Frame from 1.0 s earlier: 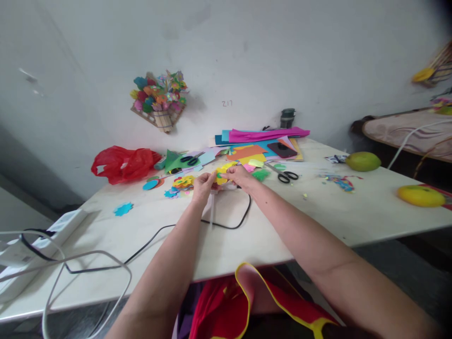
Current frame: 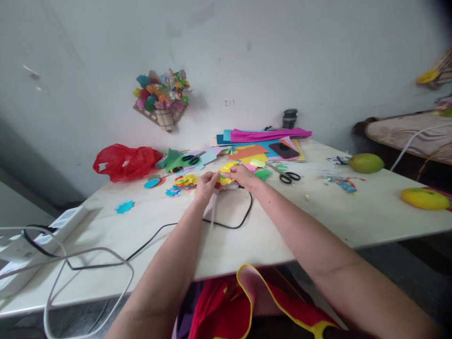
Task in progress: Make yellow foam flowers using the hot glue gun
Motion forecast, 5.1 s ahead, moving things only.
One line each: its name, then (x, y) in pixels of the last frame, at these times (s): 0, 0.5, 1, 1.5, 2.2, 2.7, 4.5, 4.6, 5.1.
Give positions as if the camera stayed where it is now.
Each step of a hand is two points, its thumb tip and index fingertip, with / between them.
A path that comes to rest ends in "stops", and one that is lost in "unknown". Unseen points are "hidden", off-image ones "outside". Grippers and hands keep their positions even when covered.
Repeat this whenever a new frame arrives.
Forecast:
yellow foam flower with green center: (225, 176) (226, 176) (223, 176) (225, 176) (226, 176) (221, 172) (190, 179) (190, 179) hidden
left hand: (222, 172)/(218, 180) (223, 172)/(219, 180) (221, 171)/(217, 179) (221, 172)/(218, 178) (221, 172)/(218, 178) (212, 171)/(216, 175) unknown
right hand: (222, 173)/(228, 177) (221, 175)/(232, 176) (222, 172)/(229, 178) (222, 172)/(228, 177) (220, 175)/(228, 177) (225, 170)/(228, 175) (241, 164)/(239, 170) (242, 163)/(240, 169) (242, 170)/(244, 170)

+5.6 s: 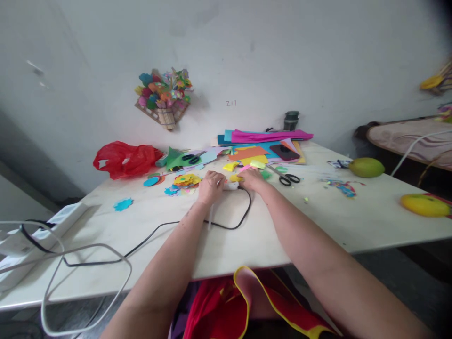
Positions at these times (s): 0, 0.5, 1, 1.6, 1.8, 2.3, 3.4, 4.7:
plain yellow foam flower: (236, 178) (237, 176) (228, 172) (219, 172) (225, 176) (228, 184) (227, 190) (227, 190)
small clear bag of green pieces: (266, 175) (266, 175) (266, 175) (266, 175) (266, 175) (266, 175) (232, 170) (223, 172)
left hand: (223, 179)/(226, 180) (223, 178)/(224, 180) (219, 171)/(222, 177) (220, 173)/(216, 178) (226, 178)/(221, 180) (224, 180)/(223, 186) (227, 177)/(221, 166) (217, 172)/(213, 165)
right hand: (239, 182)/(237, 179) (241, 178)/(241, 181) (236, 168)/(233, 167) (232, 167)/(231, 167) (243, 156)/(243, 161) (258, 166)/(260, 163) (237, 176)/(227, 159) (233, 172)/(231, 167)

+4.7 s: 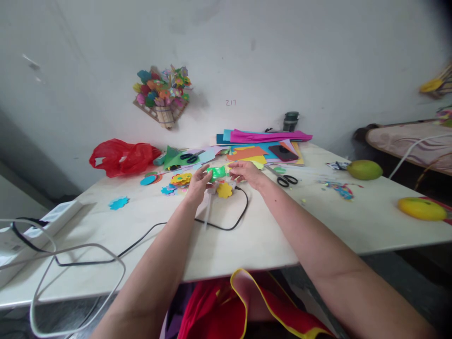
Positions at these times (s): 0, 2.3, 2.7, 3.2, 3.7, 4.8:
right hand: (230, 172)/(229, 167) (228, 173)/(228, 171) (228, 173)/(225, 168) (226, 175)/(223, 172) (227, 178)/(226, 178) (231, 174)/(227, 173)

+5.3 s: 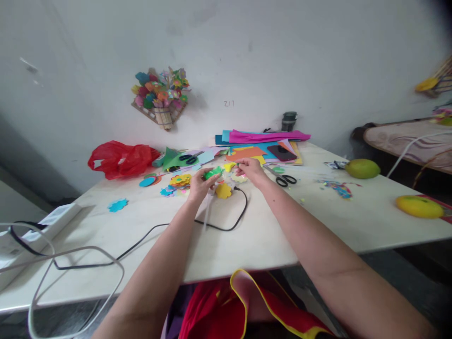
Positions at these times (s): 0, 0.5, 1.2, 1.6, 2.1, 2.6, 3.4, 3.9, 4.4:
small clear bag of green pieces: (213, 172) (214, 172) (213, 171) (214, 172) (215, 172) (217, 172) (243, 171) (239, 175) (239, 175)
right hand: (238, 166)/(235, 163) (231, 166)/(233, 167) (235, 166)/(235, 168) (235, 167)/(234, 168) (235, 170)/(234, 169) (234, 167)/(232, 169) (246, 167)/(252, 172) (245, 168)/(250, 170) (234, 163)/(235, 171)

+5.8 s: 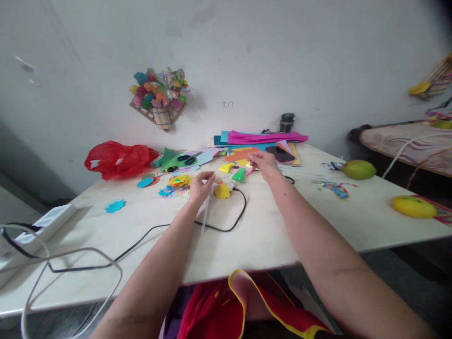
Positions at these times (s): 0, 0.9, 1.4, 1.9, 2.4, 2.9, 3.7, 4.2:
plain yellow foam flower: (222, 191) (222, 191) (222, 191) (222, 191) (222, 191) (223, 191) (223, 184) (222, 175)
left hand: (215, 176)/(214, 174) (213, 176)/(213, 174) (212, 176)/(213, 174) (208, 176)/(209, 175) (208, 179)/(208, 179) (221, 187)/(220, 185) (217, 183)/(216, 182) (214, 176)/(212, 177)
right hand: (247, 154)/(249, 156) (238, 166)/(236, 167) (237, 167)/(237, 166) (237, 165)/(238, 171) (236, 170)/(238, 170) (237, 165)/(237, 171) stops

